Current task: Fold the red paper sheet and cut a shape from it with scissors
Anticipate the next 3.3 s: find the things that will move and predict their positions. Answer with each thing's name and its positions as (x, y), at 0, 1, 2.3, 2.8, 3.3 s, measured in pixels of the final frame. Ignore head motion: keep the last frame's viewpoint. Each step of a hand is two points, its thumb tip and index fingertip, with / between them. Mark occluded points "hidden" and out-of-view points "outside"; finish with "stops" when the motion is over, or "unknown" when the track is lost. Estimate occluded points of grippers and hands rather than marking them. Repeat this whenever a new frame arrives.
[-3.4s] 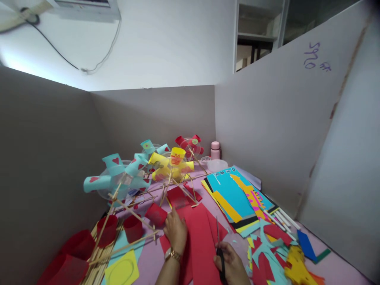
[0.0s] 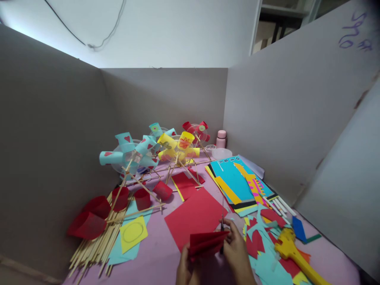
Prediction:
black-handled scissors: (222, 230) (210, 247) (224, 227) (217, 230) (229, 221)
stack of red paper strips: (208, 243) (187, 236) (201, 242) (200, 235) (195, 222)
right hand: (215, 232)/(219, 221) (205, 259)/(205, 243) (219, 225)/(222, 222) (208, 242)/(214, 227) (222, 224)/(226, 217)

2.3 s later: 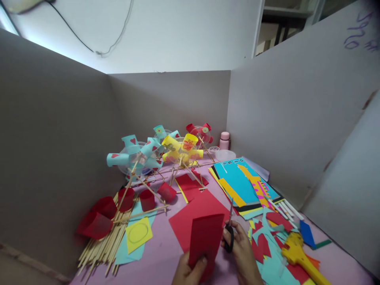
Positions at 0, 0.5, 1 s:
black-handled scissors: (229, 229) (222, 232) (234, 223)
stack of red paper strips: (205, 244) (205, 237) (199, 224)
left hand: (203, 256)/(203, 253) (210, 249)/(209, 243) (186, 221)/(186, 219)
right hand: (223, 227)/(227, 224) (213, 243)/(218, 229) (227, 226)/(230, 220)

